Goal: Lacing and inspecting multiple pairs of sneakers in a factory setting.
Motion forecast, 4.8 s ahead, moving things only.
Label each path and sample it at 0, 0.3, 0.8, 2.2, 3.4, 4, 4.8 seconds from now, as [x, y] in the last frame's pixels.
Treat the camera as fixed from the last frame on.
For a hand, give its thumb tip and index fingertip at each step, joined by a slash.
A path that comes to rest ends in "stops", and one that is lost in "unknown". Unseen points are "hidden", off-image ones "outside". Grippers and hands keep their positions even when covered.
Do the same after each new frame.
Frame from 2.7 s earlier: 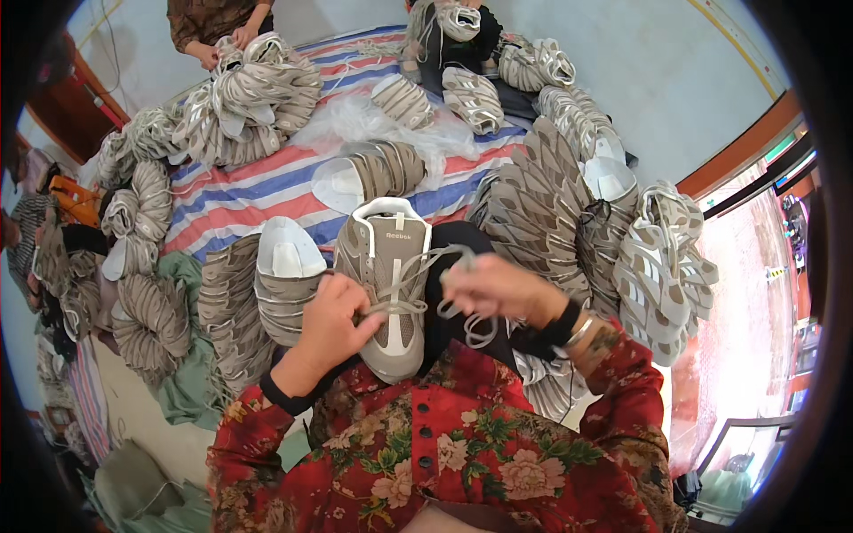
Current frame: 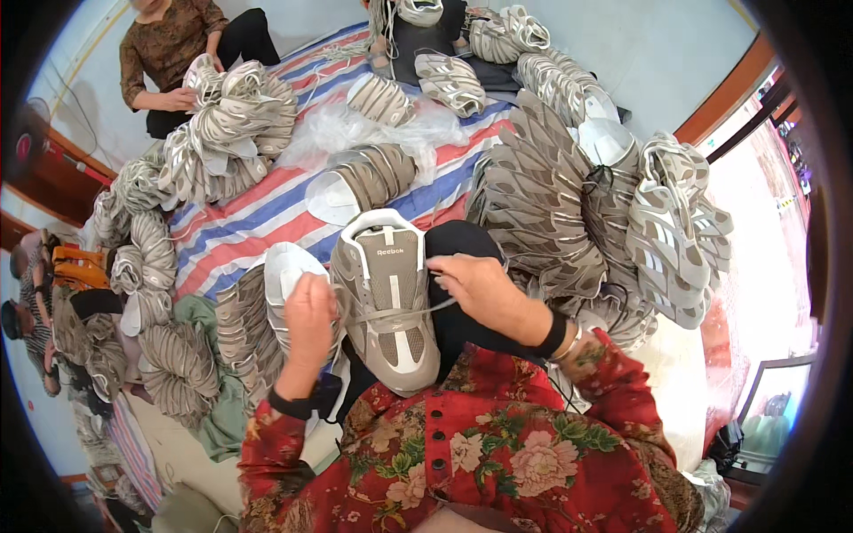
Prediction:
taupe Reebok sneaker upper: [386, 300] [380, 300] [381, 297] [389, 317] [391, 305] [384, 305] [369, 253]
taupe flat shoelace: [393, 314] [393, 322] [384, 316] [419, 348] [401, 330] [399, 328] [489, 288]
left hand: [323, 282]/[326, 296] [358, 337]/[343, 347] [326, 306]/[340, 316] [389, 343]/[387, 351] [375, 329]/[376, 331] [374, 326]/[372, 335] [368, 314]/[362, 309]
right hand: [439, 276]/[436, 264] [430, 301]/[433, 299] [430, 313]/[427, 305] [450, 330]/[438, 324] [407, 292]/[403, 296] [396, 282]/[393, 291] [365, 291]/[366, 296]

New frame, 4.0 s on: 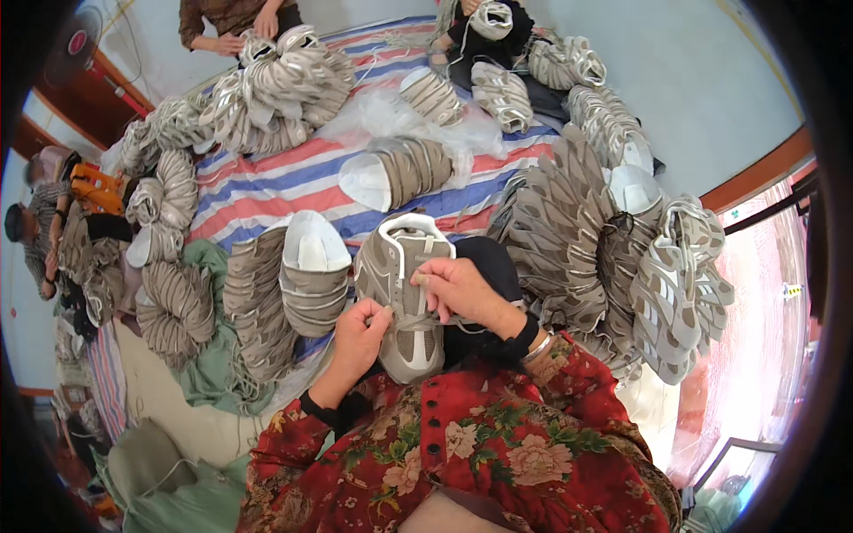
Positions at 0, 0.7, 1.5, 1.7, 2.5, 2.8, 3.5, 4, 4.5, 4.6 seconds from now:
taupe Reebok sneaker upper: [405, 296] [403, 245] [401, 256] [405, 264] [419, 310] [412, 312] [408, 313] [412, 304] stops
taupe flat shoelace: [413, 320] [500, 305] [500, 303] [502, 309] [437, 323] [430, 320] [433, 321] [441, 317] [440, 310] [440, 308]
left hand: [390, 313]/[385, 320] [388, 300]/[382, 294] [376, 310]/[369, 291] [376, 311]/[377, 288] [415, 273]/[416, 274] [410, 254]/[421, 261] [417, 264]/[429, 264] [424, 330]/[410, 271] [382, 287]/[402, 263] [412, 268]/[434, 249]
right hand: [423, 278]/[417, 285] [390, 279]/[389, 283] [377, 296]/[375, 299] [382, 310]/[378, 308] [427, 224]/[424, 230] [431, 206]/[414, 196] [423, 251]/[400, 249] [490, 190]/[479, 186] unknown

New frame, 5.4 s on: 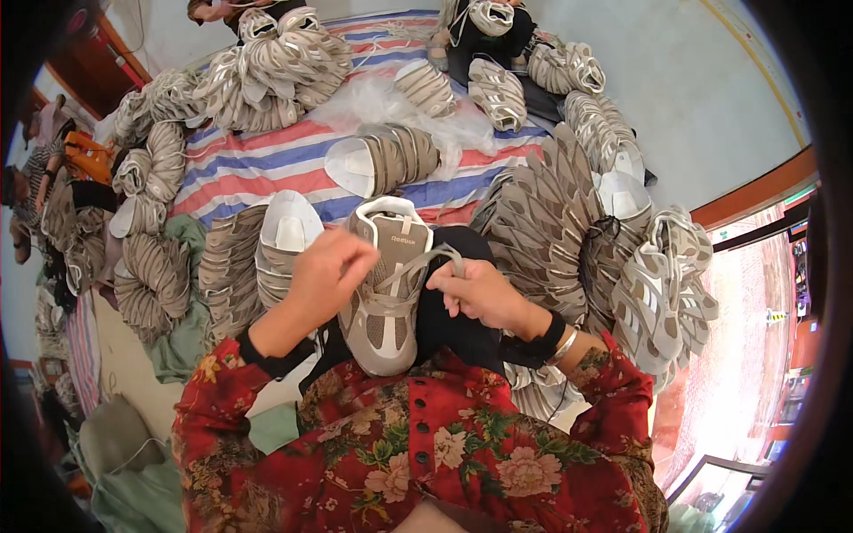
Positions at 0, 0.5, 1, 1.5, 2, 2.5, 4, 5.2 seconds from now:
taupe Reebok sneaker upper: [385, 285] [381, 287] [380, 286] [378, 284] [380, 284] [379, 285] [380, 324] [375, 282]
taupe flat shoelace: [407, 280] [400, 290] [397, 301] [405, 278] [409, 292] [408, 293] hidden [379, 294]
left hand: [376, 268]/[378, 258] [371, 300]/[367, 291] [367, 295]/[364, 285] [391, 304]/[394, 297] [389, 303]/[390, 297] [396, 308]/[391, 303] [379, 279]/[389, 264] [151, 256]/[155, 250]
right hand: [435, 287]/[429, 289] [412, 306]/[407, 295] [424, 327]/[423, 320] [429, 277]/[427, 279] [421, 306]/[414, 296] [424, 311]/[419, 298] [433, 282]/[504, 277] [529, 270]/[532, 273]

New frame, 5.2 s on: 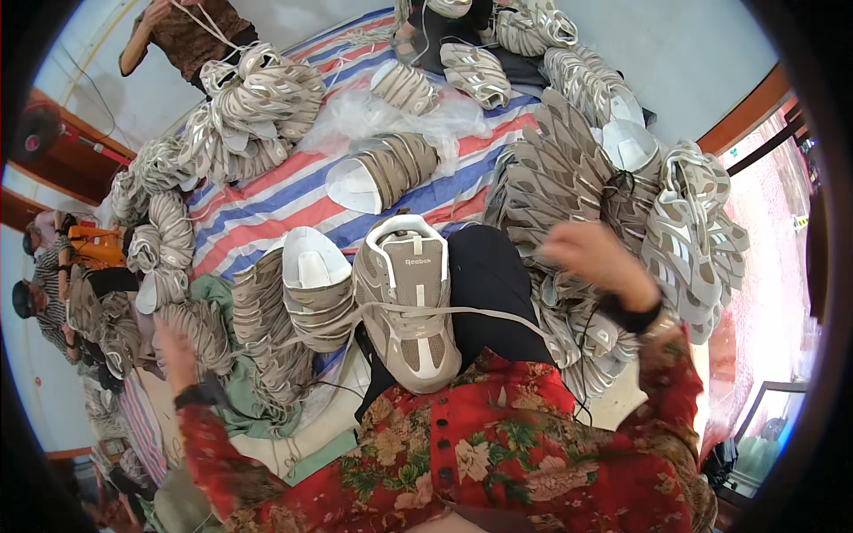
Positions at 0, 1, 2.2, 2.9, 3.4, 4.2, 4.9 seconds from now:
taupe Reebok sneaker upper: [407, 302] [413, 306] [416, 305] [416, 305] [397, 265] [412, 240] [406, 292]
taupe flat shoelace: [413, 310] [420, 315] [429, 319] [445, 328] [472, 317] [481, 305] [489, 293]
left hand: [181, 324]/[183, 316] [388, 315]/[387, 323] [401, 311]/[389, 314] [390, 314]/[399, 296] [382, 319]/[378, 301] [428, 243]/[425, 259] [339, 253]/[336, 262]
right hand: [558, 255]/[562, 255] [476, 278]/[472, 267] [460, 304]/[459, 301] [453, 311]/[449, 304] [435, 296]/[436, 288] [433, 304]/[428, 294] [386, 311]/[380, 314]

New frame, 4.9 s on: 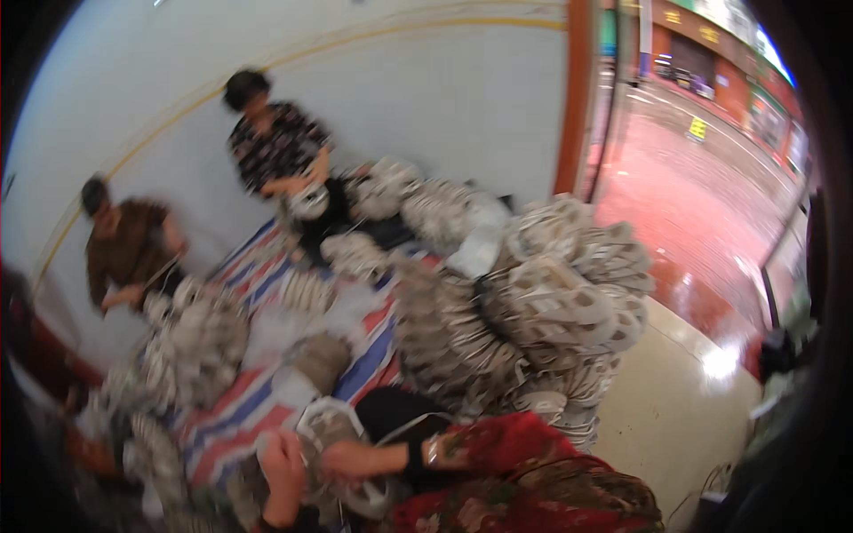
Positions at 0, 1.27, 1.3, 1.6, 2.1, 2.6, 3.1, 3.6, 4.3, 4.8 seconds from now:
taupe flat shoelace: [400, 429] [351, 449] [351, 450] [364, 437] [345, 452] [355, 448] [347, 459] [340, 461] [348, 459] [350, 461]
left hand: [279, 440]/[281, 447] [330, 475]/[329, 457] [330, 476]/[329, 457] [350, 473]/[354, 465] [317, 476]/[318, 471] [318, 462]/[307, 450] [314, 469]/[309, 468] [278, 464]/[279, 461] [304, 471]/[307, 466] [321, 471]/[330, 477]
right hand: [330, 469]/[329, 473] [373, 481]/[357, 482] [374, 482]/[357, 483] [383, 494]/[369, 495] [375, 407]/[370, 406] [387, 390]/[385, 392] [376, 458]/[367, 451] [391, 438]/[392, 438] [376, 440]/[379, 437] [377, 442]/[383, 441]

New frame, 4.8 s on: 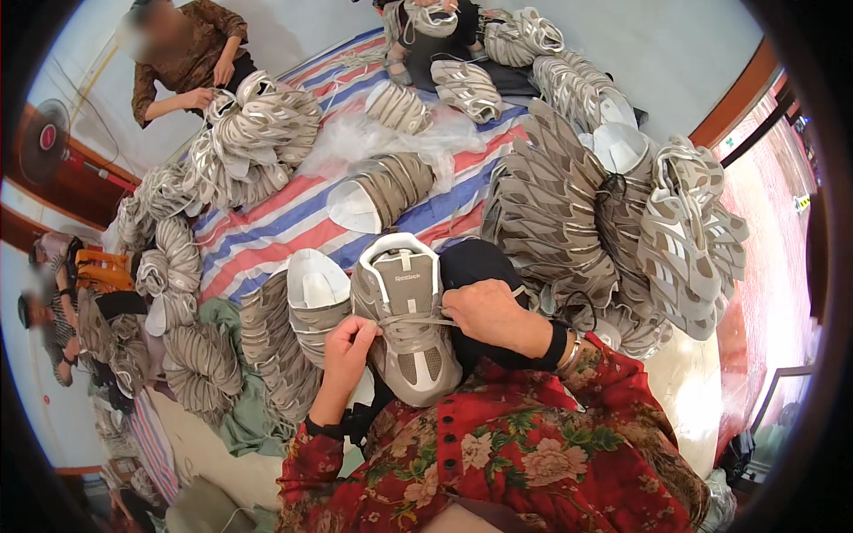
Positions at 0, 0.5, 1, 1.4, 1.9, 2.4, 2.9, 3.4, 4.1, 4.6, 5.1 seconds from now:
taupe flat shoelace: [409, 321] [408, 323] [413, 330] [423, 324] [413, 331] [419, 324] [419, 321] [421, 321] [438, 313] [415, 324] [417, 323]
left hand: [370, 323]/[375, 332] [375, 321]/[373, 330] [385, 319]/[378, 307] [388, 326]/[383, 313] [397, 308]/[389, 309] [395, 305]/[388, 301] [389, 303]/[388, 300] [397, 299]/[402, 292] [418, 310]/[419, 298] [491, 393]/[491, 387] [396, 305]/[389, 297]
right hand: [451, 311]/[457, 310] [449, 316]/[448, 311] [449, 304]/[443, 298] [444, 304]/[442, 295] [442, 303]/[435, 296] [432, 265]/[428, 270] [427, 293]/[429, 289] [427, 288]/[427, 285] [437, 258]/[437, 261] [419, 281]/[422, 276] [430, 297]/[432, 291]

